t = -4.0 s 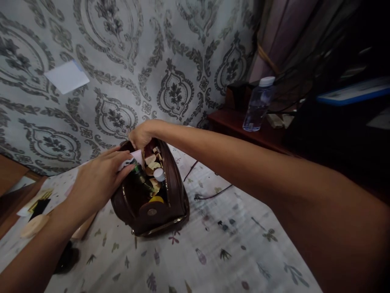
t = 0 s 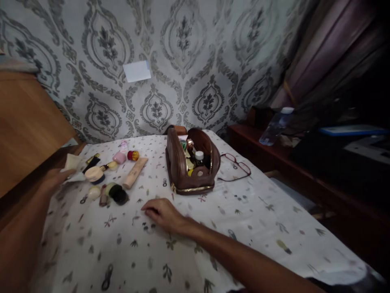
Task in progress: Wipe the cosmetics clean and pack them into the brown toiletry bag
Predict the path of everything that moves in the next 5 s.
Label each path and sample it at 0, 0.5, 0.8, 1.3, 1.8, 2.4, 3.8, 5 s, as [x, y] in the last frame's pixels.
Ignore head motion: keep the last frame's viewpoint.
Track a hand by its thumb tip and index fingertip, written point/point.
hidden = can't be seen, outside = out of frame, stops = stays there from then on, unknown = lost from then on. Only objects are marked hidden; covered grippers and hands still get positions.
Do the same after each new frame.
wide cream tube with white cap: hidden [138, 216] [141, 215] [145, 215] [140, 216] [148, 215] [142, 201] [140, 220]
white wipe: hidden [119, 226] [119, 230] [113, 235] [105, 241] [142, 223] [115, 197] [120, 216]
right hand: [147, 213]/[139, 212] [145, 228]/[134, 210] [147, 223]/[145, 213] [146, 226]/[149, 220] [148, 223]/[147, 217] [147, 227]/[146, 214] [144, 222]/[146, 216] [150, 233]/[151, 222]

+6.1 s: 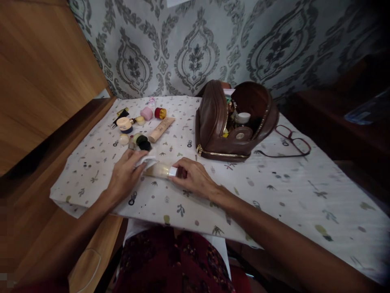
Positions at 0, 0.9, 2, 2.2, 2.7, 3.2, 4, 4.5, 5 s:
wide cream tube with white cap: [161, 171] [161, 172] [158, 166] [162, 167] [159, 165] [163, 168] [165, 157] [164, 148] [169, 144]
white wipe: [146, 164] [148, 165] [171, 172] [163, 168] [170, 170] [147, 157] [151, 147] [155, 149] [160, 150]
left hand: [146, 162]/[150, 154] [146, 168]/[152, 158] [161, 179]/[173, 168] [151, 176]/[163, 164] [157, 178]/[168, 164] [141, 164]/[148, 150] [146, 156]/[150, 141] unknown
right hand: [170, 177]/[174, 172] [171, 180]/[172, 174] [174, 177]/[173, 170] [171, 175]/[174, 170] [171, 174]/[175, 172] [170, 165]/[170, 166] [178, 156]/[178, 163] [178, 156]/[177, 159] [179, 159]/[177, 157]

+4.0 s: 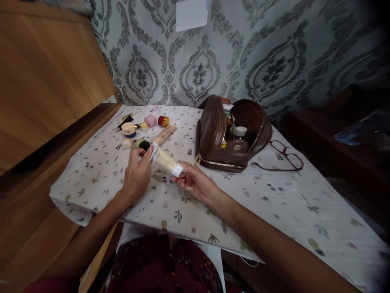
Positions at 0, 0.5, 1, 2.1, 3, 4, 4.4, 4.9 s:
wide cream tube with white cap: [166, 162] [166, 153] [170, 150] [169, 153] [169, 167] [184, 171] [183, 169] [180, 175]
white wipe: [153, 152] [157, 154] [162, 156] [156, 158] hidden hidden [160, 169] [166, 173]
right hand: [178, 162]/[178, 169] [179, 162]/[177, 165] [179, 164]/[177, 163] [175, 169]/[179, 168] [175, 171]/[177, 159] [174, 175]/[176, 171] [177, 175]/[178, 163] [171, 178]/[170, 165]

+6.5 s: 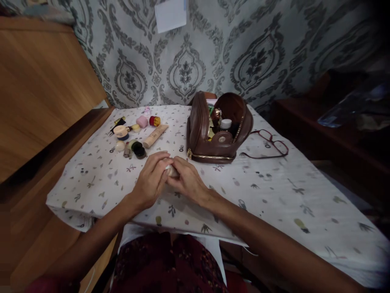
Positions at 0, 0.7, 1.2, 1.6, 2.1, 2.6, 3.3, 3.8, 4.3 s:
wide cream tube with white cap: [171, 171] [227, 146] [317, 44] [251, 65] [231, 82] [219, 90] [209, 100] [203, 100] [204, 101]
right hand: [162, 174]/[163, 169] [222, 148]/[219, 135] [348, 15]/[320, 26] [254, 56]/[254, 57] [229, 79]/[232, 77] [219, 91]/[224, 81] [212, 102]/[207, 98] [208, 102]/[206, 99] [211, 101]/[202, 88]

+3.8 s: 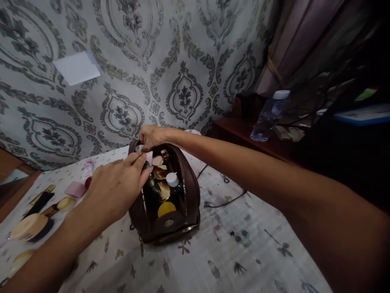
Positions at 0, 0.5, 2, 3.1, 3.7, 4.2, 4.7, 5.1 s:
blue jar with peach lid: [32, 228] [32, 228] [32, 230] [108, 263] [114, 250] [115, 264] [108, 281] [107, 284]
left hand: [149, 167]/[146, 158] [131, 170]/[128, 152] [25, 222]/[22, 215] [66, 280]/outside [54, 264]/[89, 242] [60, 255]/[98, 249] [89, 249]/[101, 262] [84, 268]/[99, 262]
right hand: [146, 152]/[143, 148] [149, 148]/[135, 136] outside outside/[93, 270] outside/[102, 251] outside/[92, 268] outside outside

